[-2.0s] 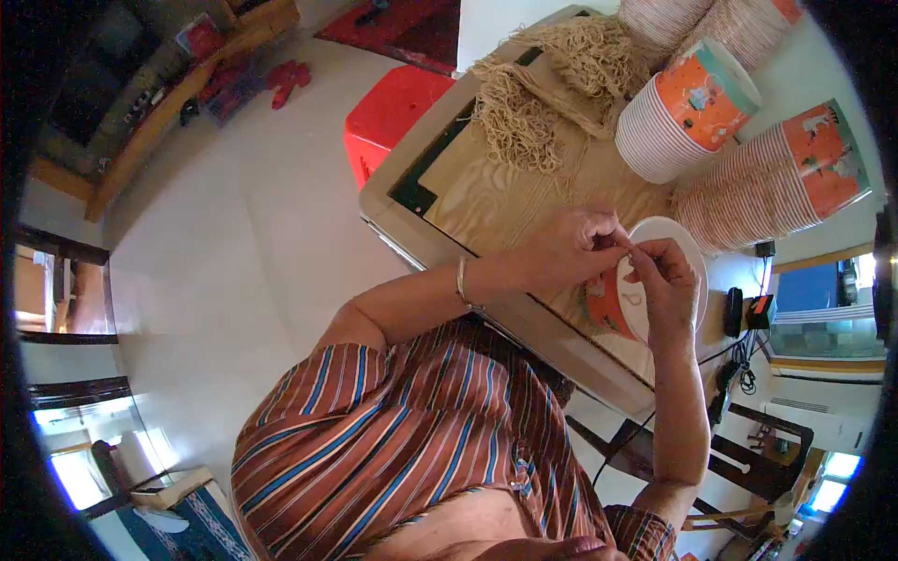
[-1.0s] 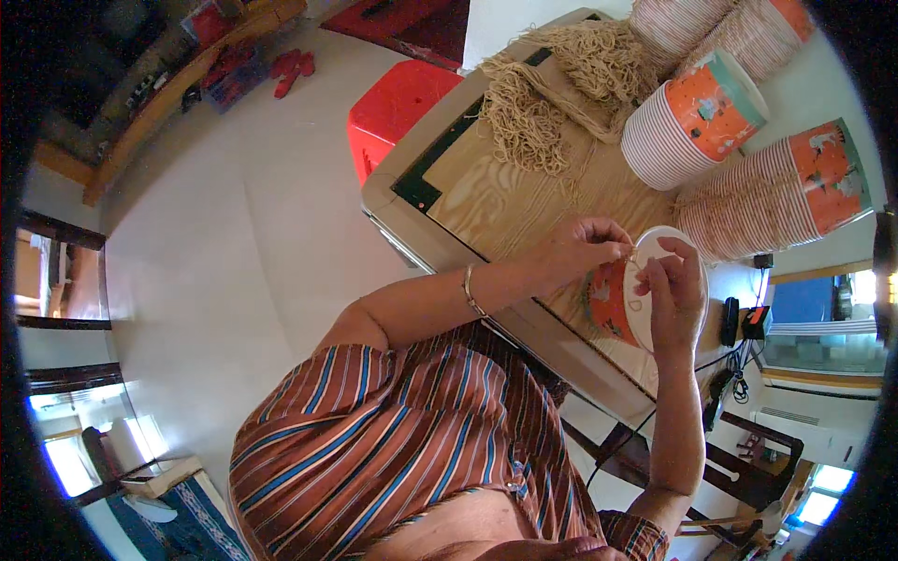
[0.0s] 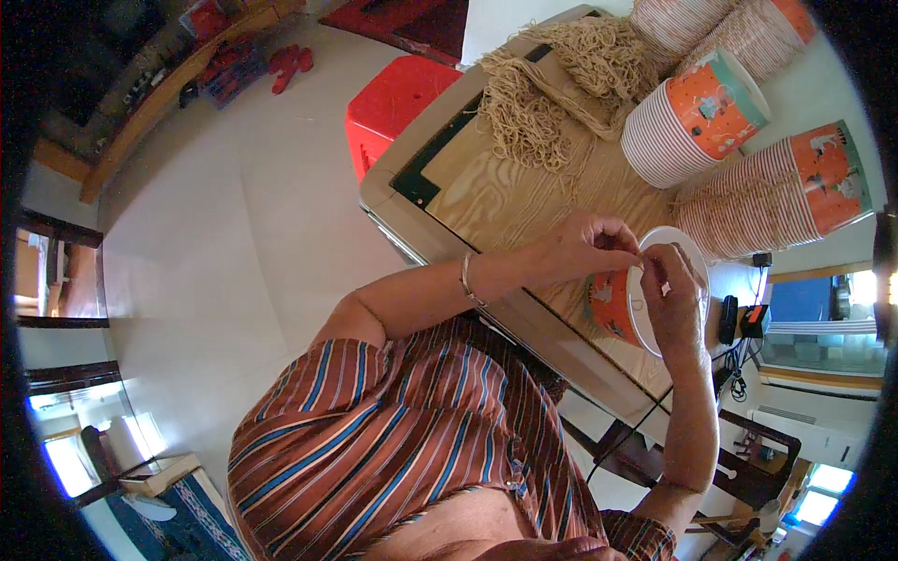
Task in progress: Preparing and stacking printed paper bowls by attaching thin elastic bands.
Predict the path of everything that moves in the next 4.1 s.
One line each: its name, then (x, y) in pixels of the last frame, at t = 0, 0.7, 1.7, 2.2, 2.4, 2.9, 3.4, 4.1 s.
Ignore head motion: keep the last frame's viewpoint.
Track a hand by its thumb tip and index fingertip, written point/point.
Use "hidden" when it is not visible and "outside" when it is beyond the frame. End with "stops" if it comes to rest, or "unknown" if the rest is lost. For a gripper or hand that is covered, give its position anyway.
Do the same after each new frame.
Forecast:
left hand: (632, 261)/(632, 257) (632, 260)/(632, 257) (635, 255)/(636, 257) (625, 267)/(631, 259) (625, 274)/(630, 265) (626, 272)/(626, 264) (617, 273)/(616, 267) (624, 280)/(619, 267)

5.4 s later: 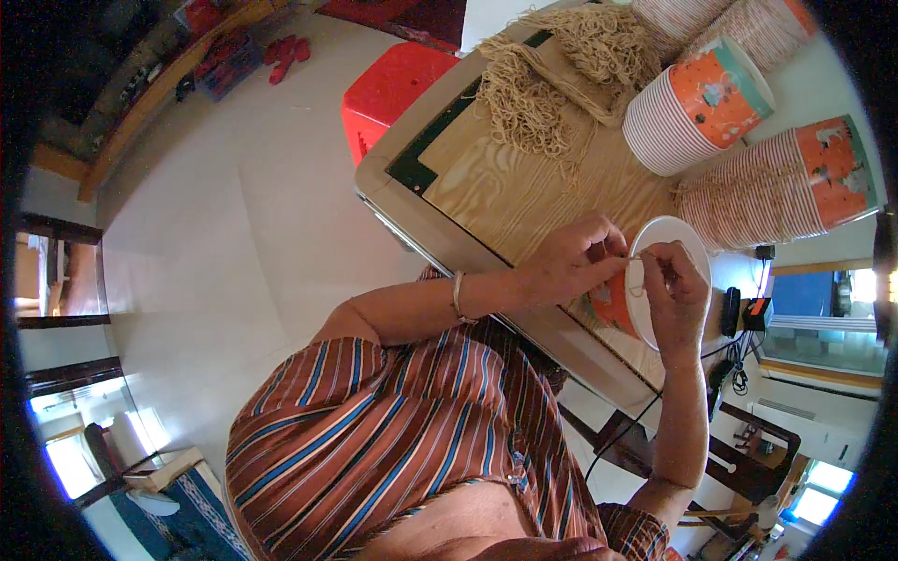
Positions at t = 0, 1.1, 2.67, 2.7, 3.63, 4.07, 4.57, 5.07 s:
orange printed paper bowl: (645, 283) (649, 285) (654, 278) (654, 278) (656, 249) (652, 245) (663, 277) (658, 288)
thin tan elastic band: (633, 266) (640, 267) (647, 287) (647, 287) (718, 272) (695, 311) (664, 354) (706, 314)
left hand: (621, 263)/(618, 250) (626, 266)/(629, 256) (628, 280)/(633, 276) (626, 283)/(631, 279) (629, 316)/(646, 301) (640, 320)/(661, 301) (670, 334)/(672, 307) (706, 258)/(700, 266)
right hand: (648, 261)/(647, 258) (653, 263)/(656, 244) (667, 288)/(671, 267) (667, 288)/(672, 267) (758, 260)/(761, 243) (829, 246)/(819, 222) (801, 213)/(793, 202) (793, 267)/(786, 265)

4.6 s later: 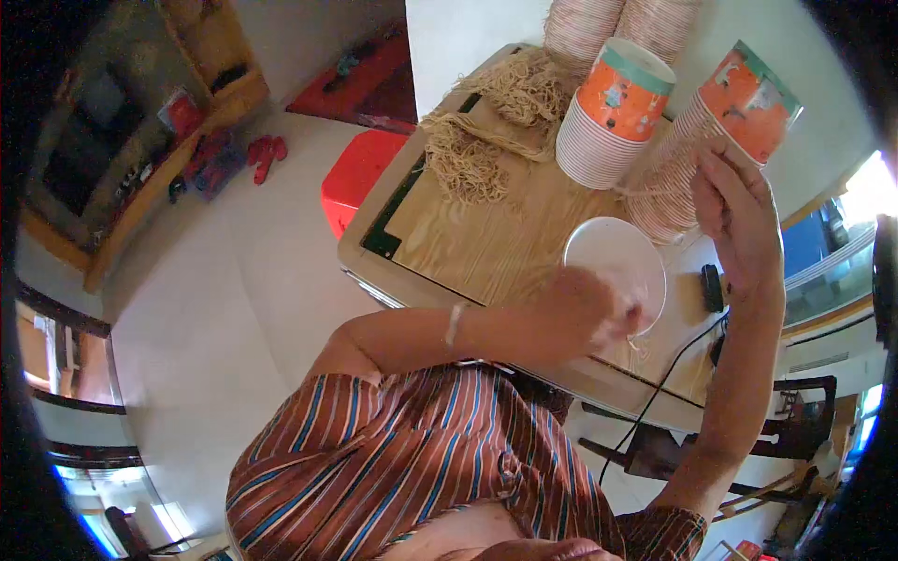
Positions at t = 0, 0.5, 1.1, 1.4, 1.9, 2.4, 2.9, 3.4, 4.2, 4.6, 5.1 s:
thin tan elastic band: (633, 341) (656, 289) (632, 258) (627, 237) (606, 305) (624, 255) (609, 259) (605, 267) (606, 268) (601, 299) (626, 257)
left hand: (631, 321)/(628, 296) (636, 238)/(637, 248) (608, 223)/(612, 210) (604, 233)/(618, 212) (587, 199)/(591, 189) (643, 238)/(609, 261) (609, 250)/(594, 258) (604, 259)/(597, 263) (596, 258)/(598, 248) (590, 223)/(585, 217) (585, 254)/(586, 235)
right hand: (706, 155)/(697, 149) (723, 207)/(716, 209) (642, 239)/(656, 193) (620, 239)/(620, 203) (627, 245)/(626, 249) (622, 255)/(621, 256) (614, 262)/(615, 260) (612, 271)/(618, 267) (610, 268)/(615, 262) (622, 264)/(622, 266) (632, 263)/(629, 265)

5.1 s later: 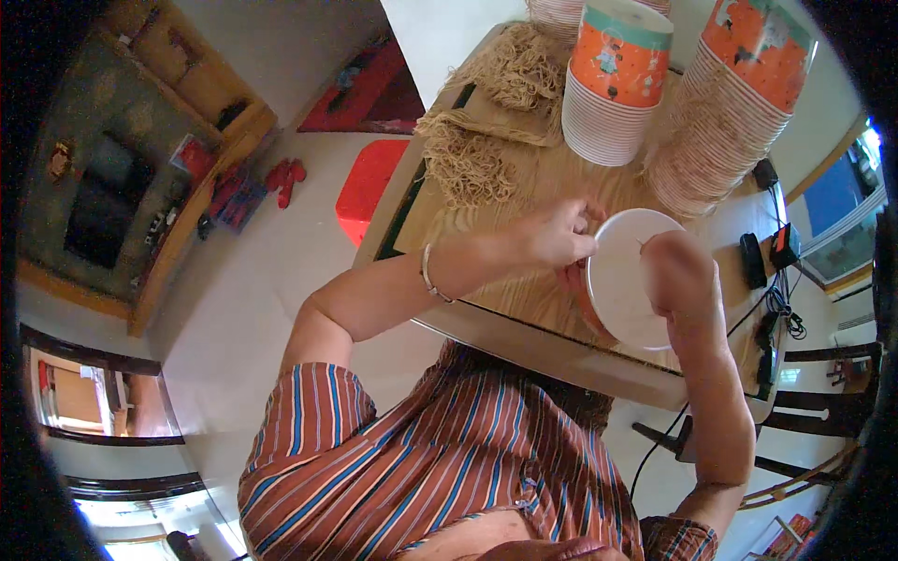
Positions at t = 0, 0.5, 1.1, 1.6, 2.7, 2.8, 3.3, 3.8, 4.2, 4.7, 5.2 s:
orange printed paper bowl: (634, 280) (641, 283) (644, 284) (644, 285) (648, 283) (648, 283) (647, 283) (646, 279) (641, 279) (650, 265) (651, 273)
thin tan elastic band: (643, 247) (624, 291) (617, 287) (613, 285) (610, 280) (611, 279) (609, 281) (601, 253) (619, 239) (684, 268) (641, 227)
left hand: (600, 246)/(601, 224) (595, 266)/(595, 236) (595, 278)/(593, 237) (594, 277)/(594, 241) (583, 253)/(588, 245) (587, 250)/(594, 243) (584, 260)/(582, 246) (555, 216)/(560, 218) (609, 221)/(611, 212) (633, 235)/(632, 229) (629, 229)/(635, 223)
right hand: (649, 252)/(646, 256) (628, 256)/(628, 260) (619, 256)/(619, 262) (615, 257)/(612, 261) (607, 247)/(604, 253) (606, 245)/(603, 252) (605, 247)/(604, 255) (604, 263)/(604, 264) (606, 259)/(603, 264) (617, 270)/(613, 241) (625, 259)/(633, 253)

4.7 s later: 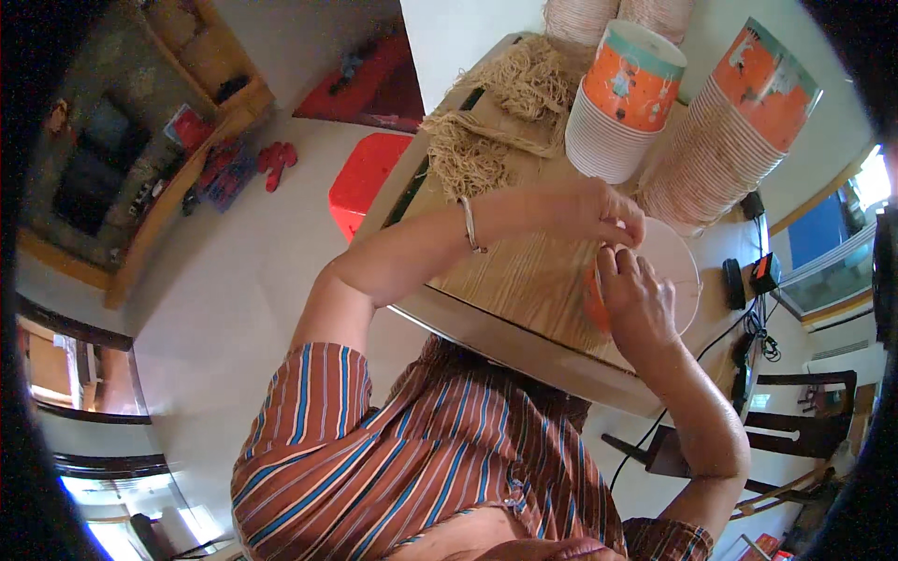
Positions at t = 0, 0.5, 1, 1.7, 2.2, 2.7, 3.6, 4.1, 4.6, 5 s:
thin tan elastic band: (673, 283) (635, 243) (624, 267) (625, 271) (607, 263) (618, 256) stops
left hand: (629, 248)/(628, 243) (625, 243)/(631, 238) (609, 284)/(620, 278) (615, 279)/(615, 269) (603, 258)/(602, 248) (611, 256)/(619, 216) (620, 249)/(645, 184) (620, 253)/(648, 185) (611, 253)/(616, 242) (610, 262)/(614, 252)
right hand: (609, 281)/(609, 253) (617, 271)/(625, 266) (623, 253)/(624, 270) (621, 254)/(619, 275) (620, 260)/(616, 269) (616, 263)/(618, 263) (632, 262)/(629, 252) (630, 260)/(631, 256) (627, 258)/(626, 260) (627, 260)/(626, 263)

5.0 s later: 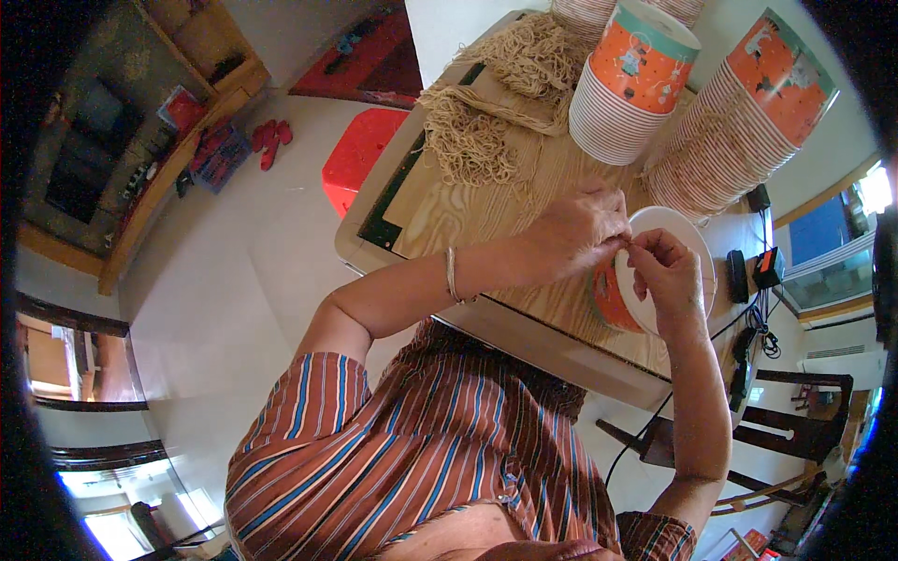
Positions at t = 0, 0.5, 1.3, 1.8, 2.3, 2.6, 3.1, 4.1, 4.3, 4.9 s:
thin tan elastic band: (629, 243) (628, 243) (625, 241) (635, 248) (636, 251) (641, 253) stops
left hand: (616, 247)/(620, 237) (620, 248)/(620, 240) (620, 241)/(626, 245) (628, 253)/(625, 247) (631, 263)/(626, 253) (630, 259)/(630, 255) (625, 256)/(628, 251) (636, 263)/(635, 258) stops
right hand: (632, 246)/(631, 249) (633, 248)/(637, 246) (634, 254)/(636, 244) (641, 251)/(643, 253) (644, 248)/(643, 258) (653, 246)/(650, 250) (636, 257)/(641, 246) (667, 237)/(652, 257) (661, 259)/(652, 251) (649, 257)/(651, 258)

